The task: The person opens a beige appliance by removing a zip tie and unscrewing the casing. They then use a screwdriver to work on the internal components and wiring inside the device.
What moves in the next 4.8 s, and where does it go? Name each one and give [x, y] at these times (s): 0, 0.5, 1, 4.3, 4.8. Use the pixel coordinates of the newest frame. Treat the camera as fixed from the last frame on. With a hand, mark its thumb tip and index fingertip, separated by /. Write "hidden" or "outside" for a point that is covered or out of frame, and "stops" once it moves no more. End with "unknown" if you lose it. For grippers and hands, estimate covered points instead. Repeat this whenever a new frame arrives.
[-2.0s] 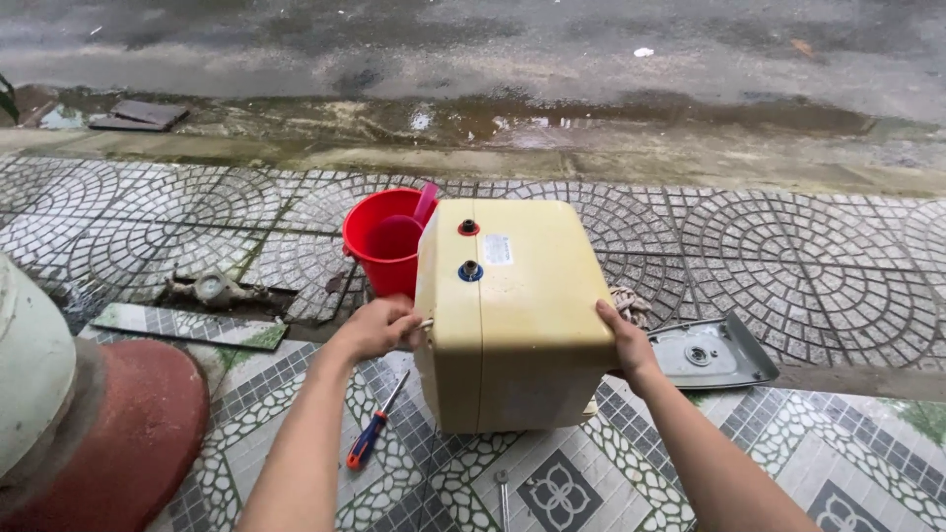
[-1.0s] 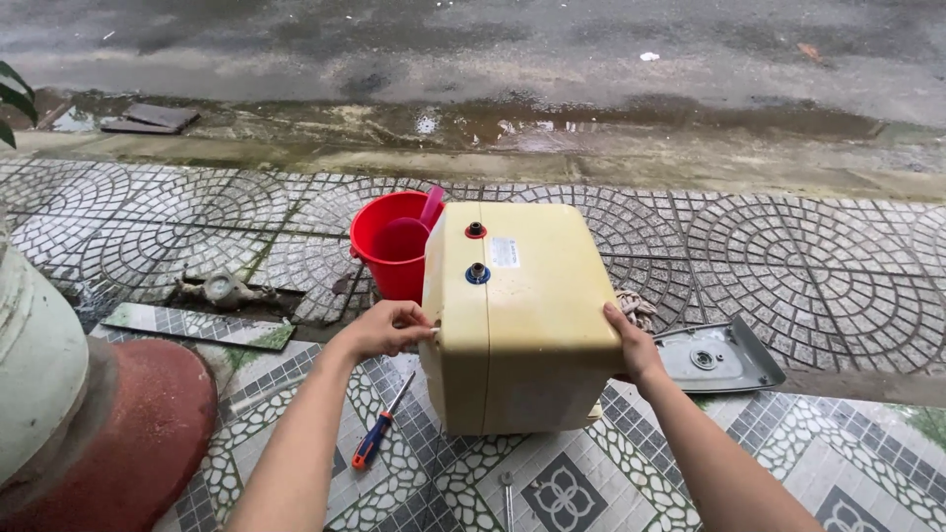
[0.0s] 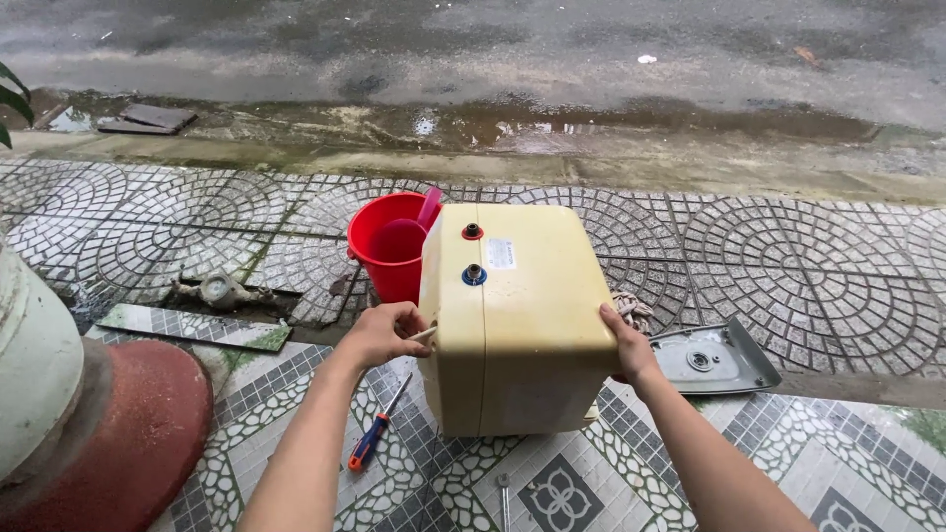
white power cord: [420, 335] [386, 346] [386, 346] [386, 346] [404, 332]
right hand: [593, 305]/[601, 330] [601, 306]/[597, 326] [624, 360]/[620, 357] [548, 353]/[553, 318] [582, 315]/[624, 319]

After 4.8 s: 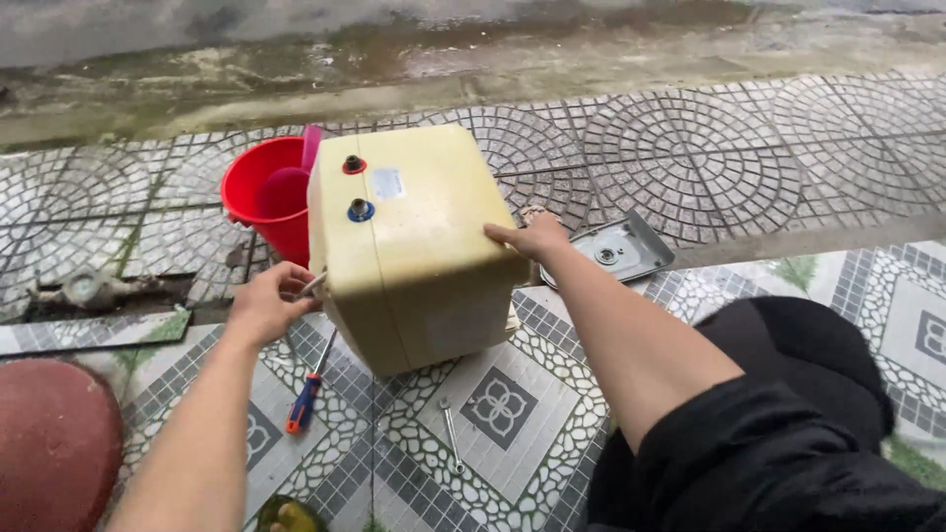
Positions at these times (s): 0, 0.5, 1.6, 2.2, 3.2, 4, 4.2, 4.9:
white power cord: [307, 287] [322, 277] [161, 268] [187, 291] [329, 274] [195, 275] [331, 269] [190, 290]
left hand: [325, 310]/[316, 283] [327, 281]/[330, 274] [333, 267]/[335, 278] [336, 286]/[335, 272] [331, 273]/[335, 273] [332, 268]/[334, 264] [322, 265]/[330, 273] [330, 276]/[332, 277]
right hand: [485, 232]/[530, 229] [490, 230]/[526, 248] [494, 224]/[527, 237] [477, 228]/[517, 251] [471, 224]/[514, 255] [476, 223]/[523, 254] stops

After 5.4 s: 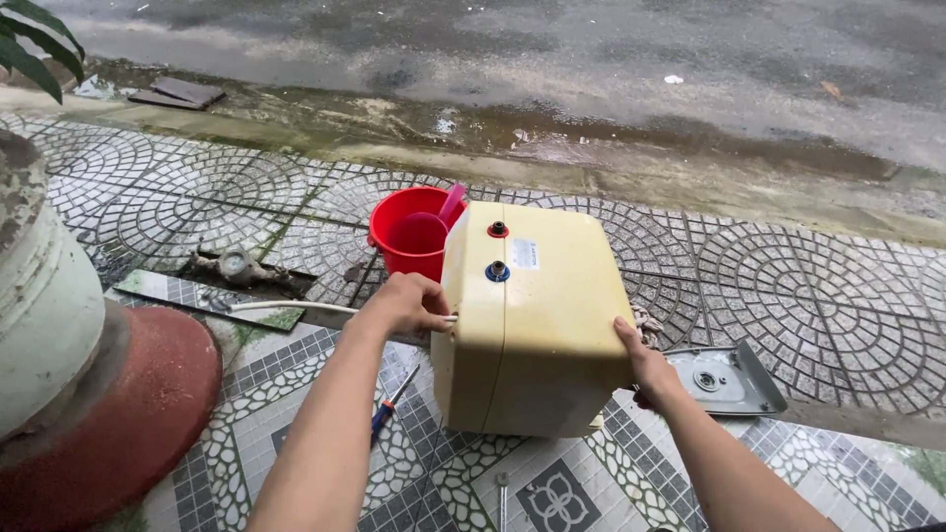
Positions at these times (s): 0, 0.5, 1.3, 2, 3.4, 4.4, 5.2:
white power cord: [328, 307] [450, 316] [320, 342] [301, 393] [308, 333] [318, 335] [316, 331]
left hand: [447, 331]/[448, 316] [450, 317]/[449, 326] [445, 349]/[446, 325] [448, 346]/[440, 323] [441, 320]/[435, 336] [451, 329]/[446, 320] [457, 331]/[449, 321]
right hand: [609, 320]/[633, 362] [604, 317]/[624, 358] [601, 316]/[623, 355] [613, 319]/[632, 353] [616, 320]/[630, 356] [606, 316]/[632, 354] [596, 312]/[616, 351]

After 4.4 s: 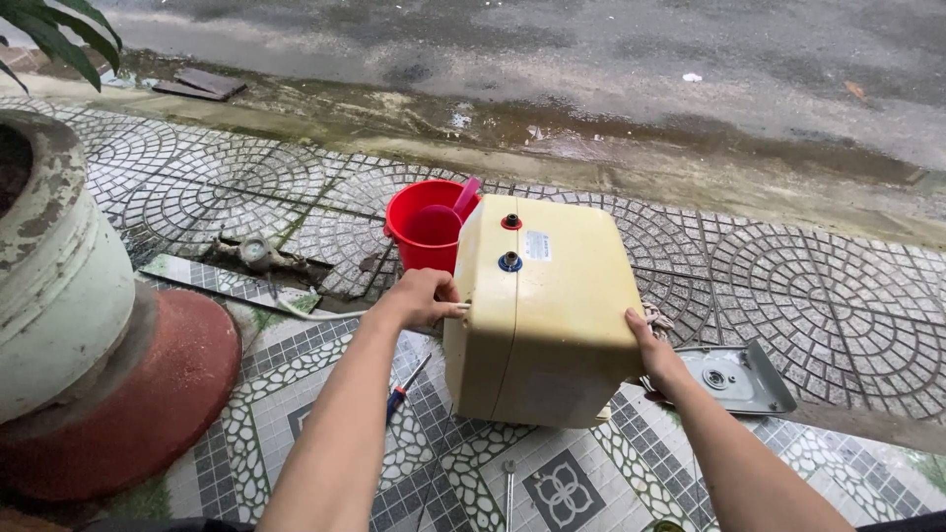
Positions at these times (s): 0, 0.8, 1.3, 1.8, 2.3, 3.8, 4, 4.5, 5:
white power cord: [337, 316] [335, 312] [345, 299] [339, 323] [333, 345] [362, 314] [360, 317] hidden hidden
left hand: [464, 315]/[459, 307] [469, 317]/[462, 308] [465, 301]/[460, 315] [465, 312]/[460, 309] [462, 326]/[463, 302] [462, 315]/[457, 320] [463, 312]/[456, 320] [472, 299]/[456, 290] [428, 328]/[436, 329]
right hand: [616, 307]/[640, 347] [607, 302]/[625, 343] [610, 309]/[632, 350] [613, 309]/[637, 353] [623, 309]/[630, 346] [679, 383]/[681, 397] [638, 363]/[646, 375] [636, 300]/[635, 324] [599, 281]/[626, 319]

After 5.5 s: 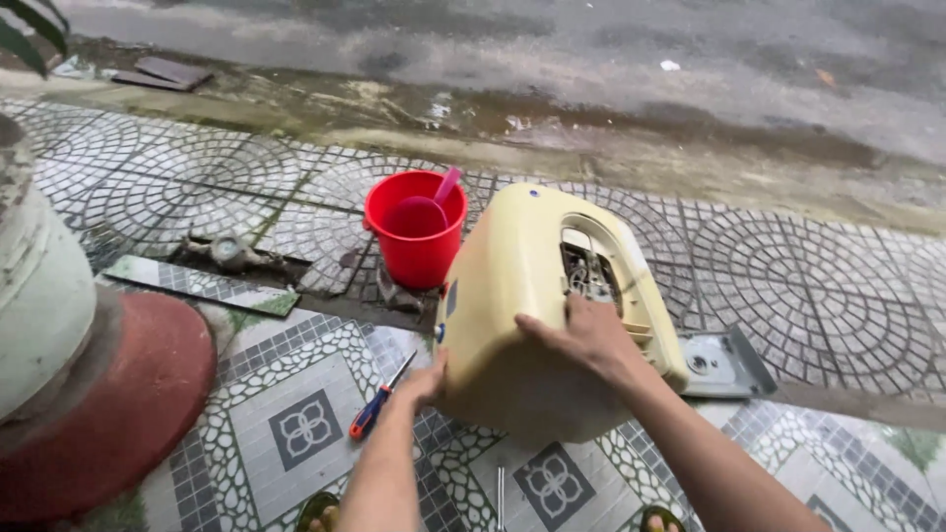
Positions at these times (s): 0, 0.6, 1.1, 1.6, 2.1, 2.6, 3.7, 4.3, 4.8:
beige water heater: [550, 313] [544, 316] [561, 312] [562, 311] [567, 308] [554, 299] [535, 307] [529, 307] [544, 318]
thin wire: [636, 278] [609, 286] [612, 316] [628, 318] [623, 311] [634, 288] [605, 325] [627, 280] [627, 280]
left hand: [445, 345]/[429, 380] [447, 362]/[425, 401] [445, 363]/[417, 369] [489, 281]/[480, 259] [567, 312]/[543, 267] [547, 318]/[532, 281] [492, 323]/[507, 310] [535, 339]/[523, 329] [531, 328]/[529, 320]
right hand: [514, 319]/[561, 331] [552, 330]/[548, 325] [613, 323]/[613, 312] [626, 319]/[629, 310] [634, 310]/[638, 301] [667, 291]/[674, 284] [597, 344]/[607, 308] [571, 285]/[631, 272] [589, 327]/[629, 308]

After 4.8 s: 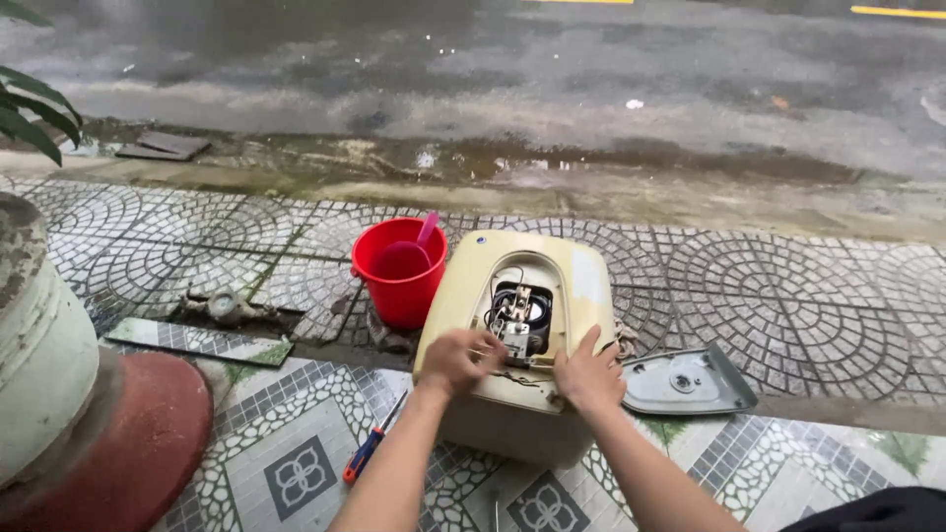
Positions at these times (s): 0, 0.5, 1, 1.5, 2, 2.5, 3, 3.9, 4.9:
blue and orange screwdriver: [374, 437] [374, 437] [374, 437] [374, 437] [374, 437] [374, 437] [379, 431] [368, 374] [495, 226]
thin wire: [587, 303] [587, 303] [587, 303] [587, 303] [587, 303] [569, 297] [522, 291] [523, 315] [528, 295]
left hand: [503, 355]/[501, 348] [471, 344]/[449, 325] [464, 310]/[427, 306] [483, 358]/[443, 343] [471, 357]/[435, 340] [471, 356]/[435, 339] [377, 387]/[364, 393] [372, 379]/[372, 401] [509, 247]/[498, 213]
right hand: [559, 351]/[596, 330] [563, 338]/[589, 317] [571, 338]/[584, 308] [586, 339]/[589, 306] [576, 356]/[581, 321] [568, 304]/[561, 286] [543, 302]/[522, 296] [519, 328]/[520, 326] [539, 308]/[524, 298]

